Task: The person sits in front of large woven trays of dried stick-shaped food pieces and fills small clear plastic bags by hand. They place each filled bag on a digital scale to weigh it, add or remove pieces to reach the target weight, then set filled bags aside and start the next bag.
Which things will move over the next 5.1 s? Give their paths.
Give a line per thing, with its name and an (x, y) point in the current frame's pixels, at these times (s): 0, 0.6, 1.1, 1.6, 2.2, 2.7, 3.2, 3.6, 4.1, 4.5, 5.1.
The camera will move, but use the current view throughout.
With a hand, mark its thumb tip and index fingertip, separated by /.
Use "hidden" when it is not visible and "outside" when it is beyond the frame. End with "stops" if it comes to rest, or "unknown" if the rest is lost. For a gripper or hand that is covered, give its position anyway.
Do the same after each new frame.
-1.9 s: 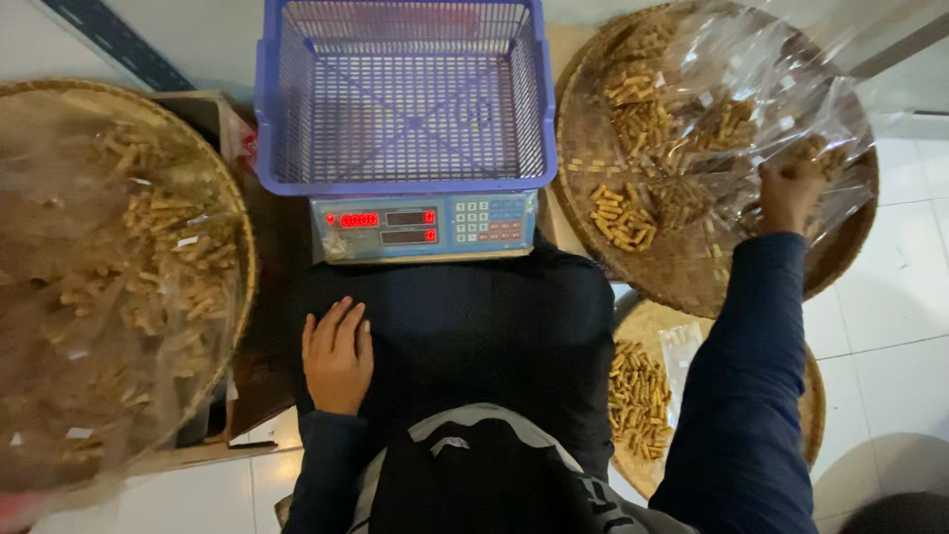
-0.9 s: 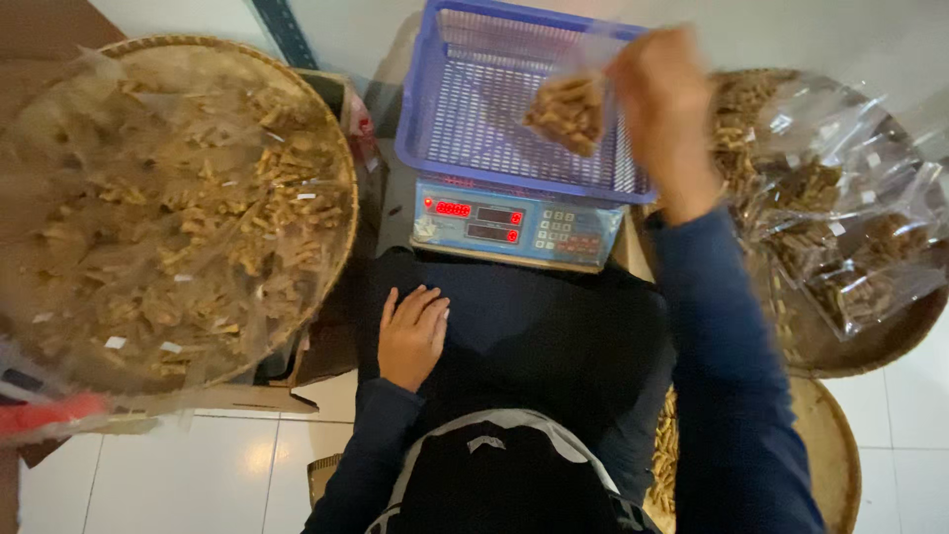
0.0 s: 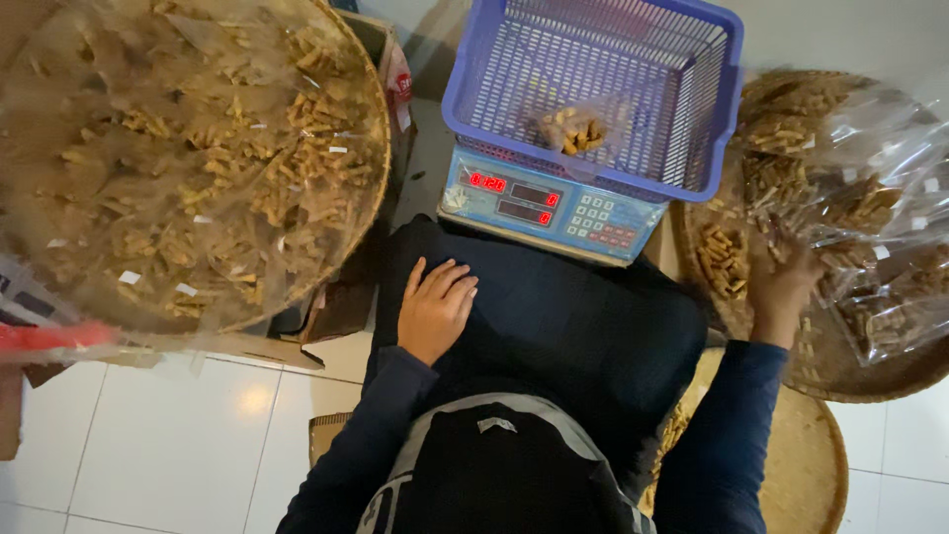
clear plastic bag of stick snacks: (575, 131) (575, 131) (572, 116) (530, 142) (517, 201) (506, 198) (584, 95) (555, 118) (578, 130) stops
left hand: (471, 291)/(472, 279) (473, 289)/(473, 279) (510, 300)/(513, 291) (501, 185)/(549, 159) (515, 227)/(530, 203) (501, 222)/(519, 201) (537, 237)/(562, 216) (477, 282)/(496, 269) (484, 289)/(502, 279) (520, 312)/(531, 296) (575, 123)/(553, 110)
right hand: (751, 238)/(795, 218) (724, 243)/(761, 218) (599, 105)/(607, 103) (645, 187)/(640, 193) (589, 271)/(587, 226) (577, 244)/(572, 221) (635, 101)/(620, 85) (586, 140)/(589, 132) (738, 175)/(738, 172) (766, 287)/(779, 276) (698, 280)/(702, 273)

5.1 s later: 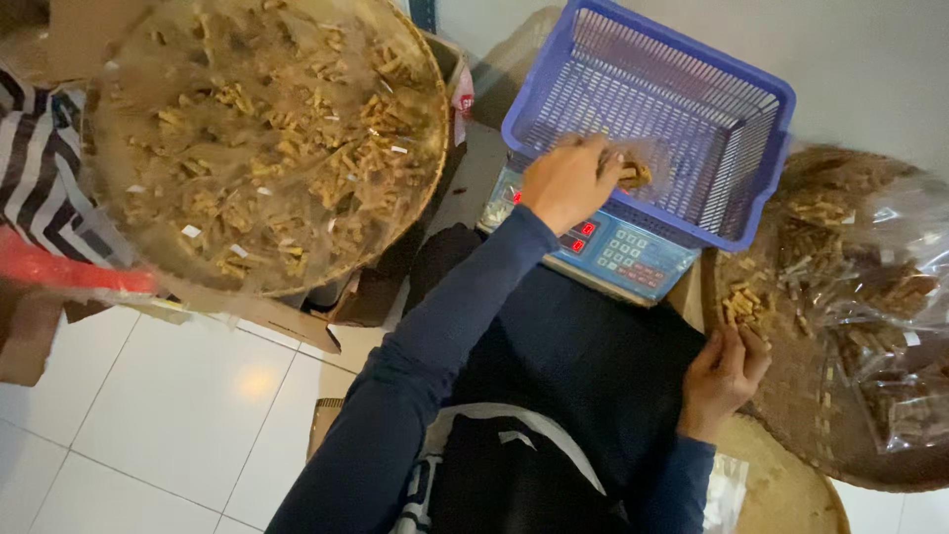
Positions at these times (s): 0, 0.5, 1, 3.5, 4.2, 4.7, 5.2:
clear plastic bag of stick snacks: (623, 168) (623, 156) (386, 72) (379, 38) hidden hidden hidden
clear plastic bag of stick snacks: (902, 288) (902, 288) (902, 288) (902, 288) (902, 288) (902, 288) (925, 258)
left hand: (624, 159)/(604, 144) (614, 141)/(613, 122) (365, 14)/(369, 13) (415, 40)/outside (416, 35)/outside (460, 280)/(460, 260) (465, 255)/(464, 235)
right hand: (720, 332)/(725, 325) (717, 331)/(721, 328) (719, 329)/(719, 328) (750, 346)/(752, 339) (754, 347)/(761, 343) (916, 355)/(940, 356) (900, 219)/(928, 233)

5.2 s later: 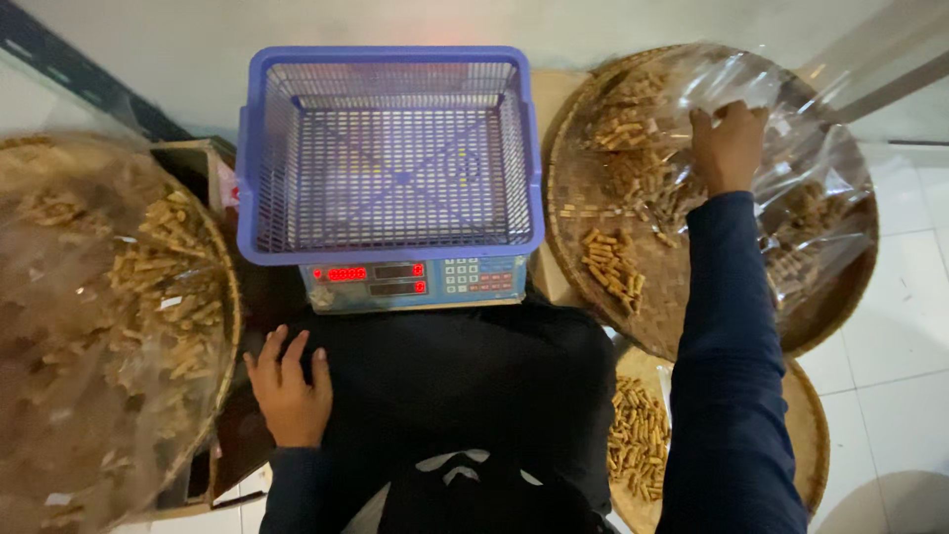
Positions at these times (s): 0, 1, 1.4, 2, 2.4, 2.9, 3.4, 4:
clear plastic bag of stick snacks: (727, 136) (642, 138) (526, 114) (391, 213) (391, 213) (391, 213) (309, 208) (364, 317)
left hand: (318, 353)/(305, 336) (318, 353)/(306, 340) (330, 352)/(321, 341) (324, 357)/(316, 348) (325, 360)/(317, 349) (325, 360)/(319, 352) (415, 364)/(433, 314) (342, 327)/(366, 289)
right hand: (695, 107)/(723, 108) (646, 97)/(663, 101) (599, 66)/(596, 80) (464, 254)/(431, 241) (600, 268)/(605, 263) (455, 247)/(428, 229) (396, 169)/(403, 170) (469, 341)/(457, 317)

